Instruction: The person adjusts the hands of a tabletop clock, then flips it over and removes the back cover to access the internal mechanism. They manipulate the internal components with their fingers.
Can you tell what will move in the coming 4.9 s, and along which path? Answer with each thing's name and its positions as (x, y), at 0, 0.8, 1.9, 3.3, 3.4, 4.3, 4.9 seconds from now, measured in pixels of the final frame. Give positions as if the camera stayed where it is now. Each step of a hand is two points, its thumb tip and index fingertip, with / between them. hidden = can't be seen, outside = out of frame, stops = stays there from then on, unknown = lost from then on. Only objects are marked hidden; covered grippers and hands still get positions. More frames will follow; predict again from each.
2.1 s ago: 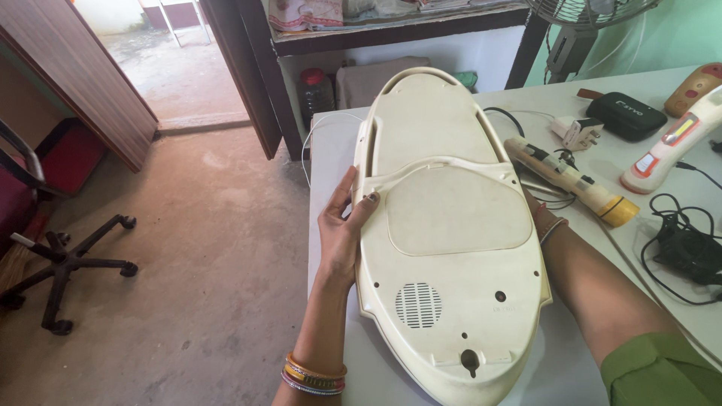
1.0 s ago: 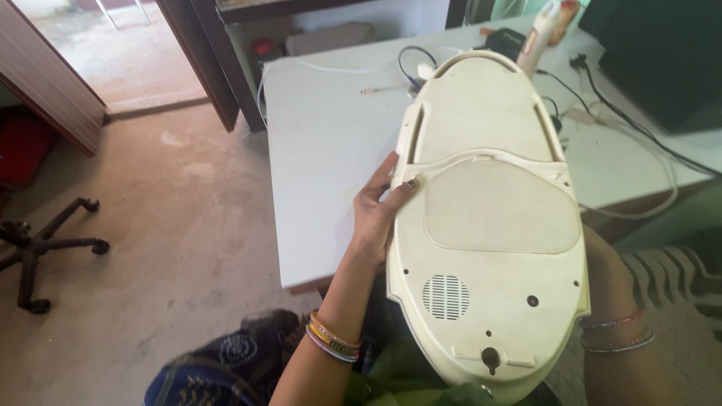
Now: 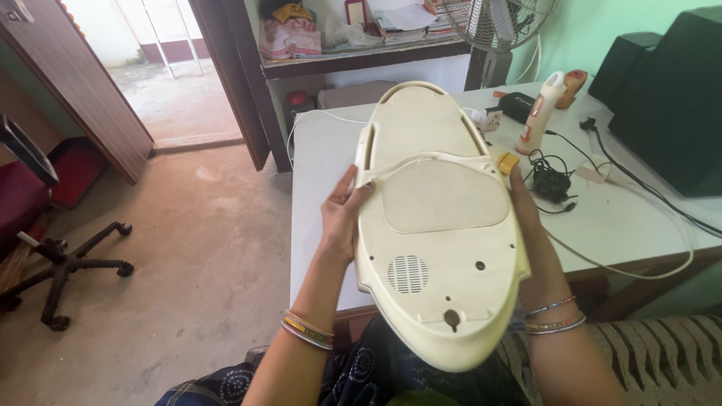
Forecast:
cream oval tabletop clock: (438, 220) (423, 217) (419, 221) (416, 226) (416, 225) (411, 222) (410, 227)
cream plastic back cover: (444, 195) (427, 197) (423, 199) (414, 203) (413, 203) (407, 204) (405, 205)
left hand: (370, 187)/(356, 169) (367, 191)/(350, 179) (362, 191)/(350, 176) (364, 204)/(359, 181) stops
right hand: (506, 170)/(476, 174) (463, 170)/(452, 173) (459, 174)/(446, 165) (418, 178)/(414, 173) (414, 177)/(411, 174) (407, 179)/(406, 174) (405, 176)/(411, 174)

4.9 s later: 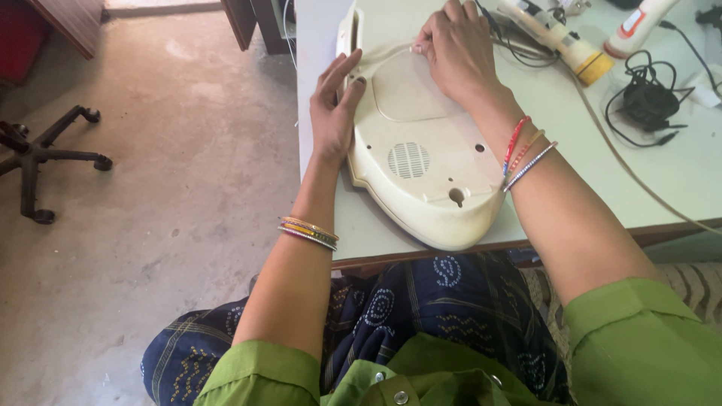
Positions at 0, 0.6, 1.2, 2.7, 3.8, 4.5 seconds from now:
cream plastic back cover: (415, 88) (416, 82) (430, 66) (534, 41) (563, 69) (531, 82)
right hand: (418, 46)/(426, 43) (417, 41)/(424, 37) (435, 8)/(446, 5) (538, 61)/(529, 43) (579, 82)/(604, 59) (541, 91)/(569, 71)

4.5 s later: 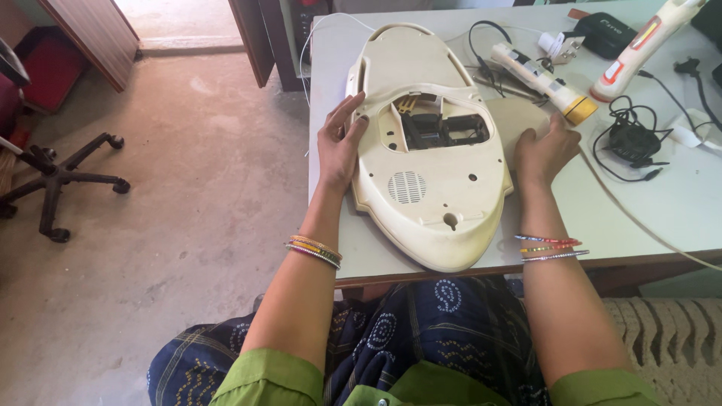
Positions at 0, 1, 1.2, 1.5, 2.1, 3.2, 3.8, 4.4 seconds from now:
left hand: (363, 122)/(360, 95) (371, 134)/(355, 100) (370, 134)/(354, 103) (370, 133)/(353, 104) (367, 137)/(357, 109) (370, 136)/(363, 104) (373, 70)/(375, 55) (385, 87)/(387, 69)
right hand: (532, 133)/(557, 117) (524, 133)/(538, 117) (514, 131)/(544, 115) (528, 120)/(555, 102) (558, 119)/(577, 107) (531, 86)/(527, 76) (438, 82)/(434, 75) (428, 100)/(432, 90)

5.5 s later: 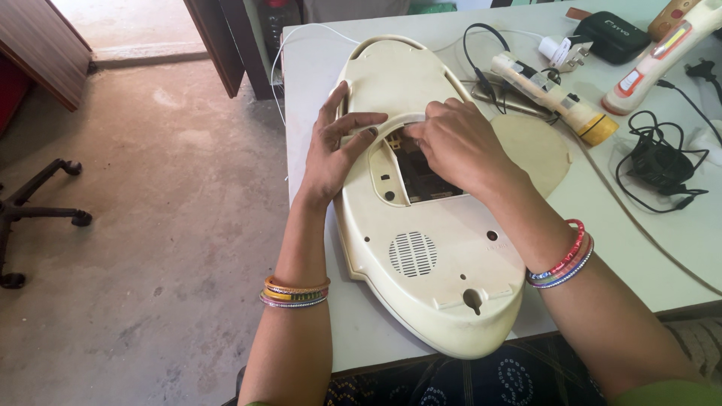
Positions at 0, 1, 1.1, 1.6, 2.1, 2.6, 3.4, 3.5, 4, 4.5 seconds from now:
black clock mechanism: (420, 173) (410, 165) (409, 164) (408, 163) (409, 162) (423, 173) (423, 173) (423, 173) (420, 168) (418, 166)
right hand: (423, 138)/(412, 137) (408, 189)/(398, 143) (406, 188)/(398, 144) (414, 181)/(404, 141) (412, 183)/(404, 143) (413, 140)/(405, 123) (414, 152)/(432, 148) (415, 174)/(446, 169) (420, 191)/(443, 186) (415, 191)/(437, 183)

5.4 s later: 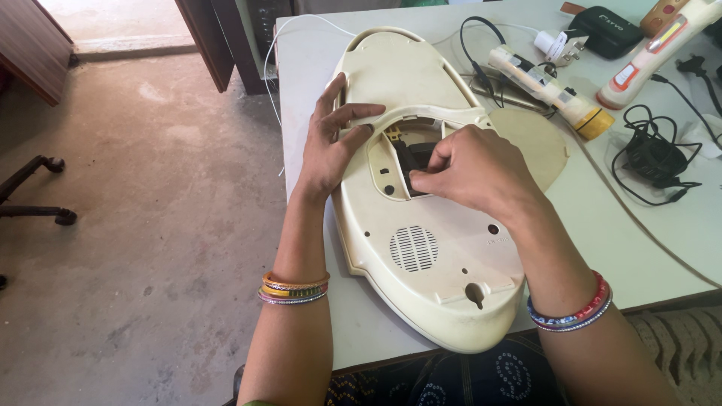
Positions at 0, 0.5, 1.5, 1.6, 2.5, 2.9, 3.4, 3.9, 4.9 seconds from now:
cream oval tabletop clock: (428, 192) (427, 191) (427, 192) (428, 191) (428, 192) (429, 190) (430, 190) (426, 194) (425, 176)
left hand: (366, 135)/(378, 111) (365, 136)/(378, 110) (366, 135)/(379, 111) (366, 135)/(379, 111) (366, 136)/(378, 111) (367, 134)/(380, 110) (367, 135)/(380, 110) (369, 138)/(383, 108) (391, 180)/(422, 170)
right hand: (417, 187)/(436, 183) (424, 183)/(444, 183) (419, 183)/(441, 184) (418, 184)/(440, 185) (438, 154)/(436, 144) (431, 155)/(433, 143) (432, 176)/(437, 172) (461, 172)/(454, 167) (479, 189)/(445, 195)

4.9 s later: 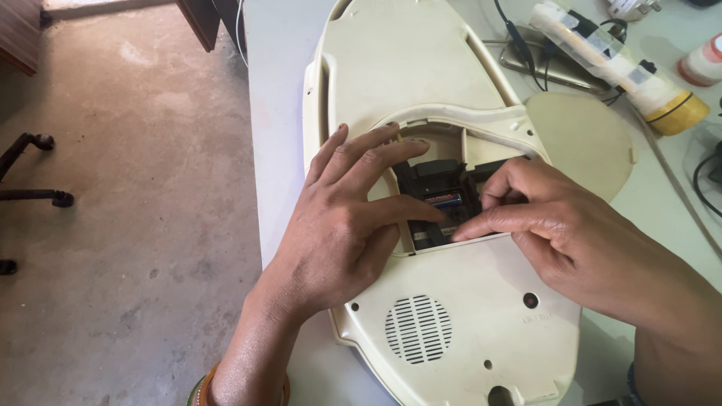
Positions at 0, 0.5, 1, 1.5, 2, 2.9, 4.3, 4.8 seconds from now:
cream oval tabletop clock: (438, 226) (439, 227) (439, 237) (444, 247) (445, 244) (441, 243) (439, 231) (437, 231)
black clock mechanism: (439, 197) (439, 196) (437, 203) (441, 215) (442, 214) (440, 215) stops
left hand: (391, 228)/(435, 219) (400, 221)/(435, 221) (406, 233)/(442, 236) (394, 228)/(443, 210) (386, 227)/(434, 207) (379, 213)/(414, 185) (375, 177)/(404, 165) (367, 177)/(412, 171)
right hand: (512, 232)/(464, 239) (497, 227)/(459, 237) (531, 228)/(490, 234) (524, 226)/(476, 207) (505, 220)/(471, 206) (486, 209)/(466, 202) (453, 173)/(450, 158) (447, 189)/(443, 173)

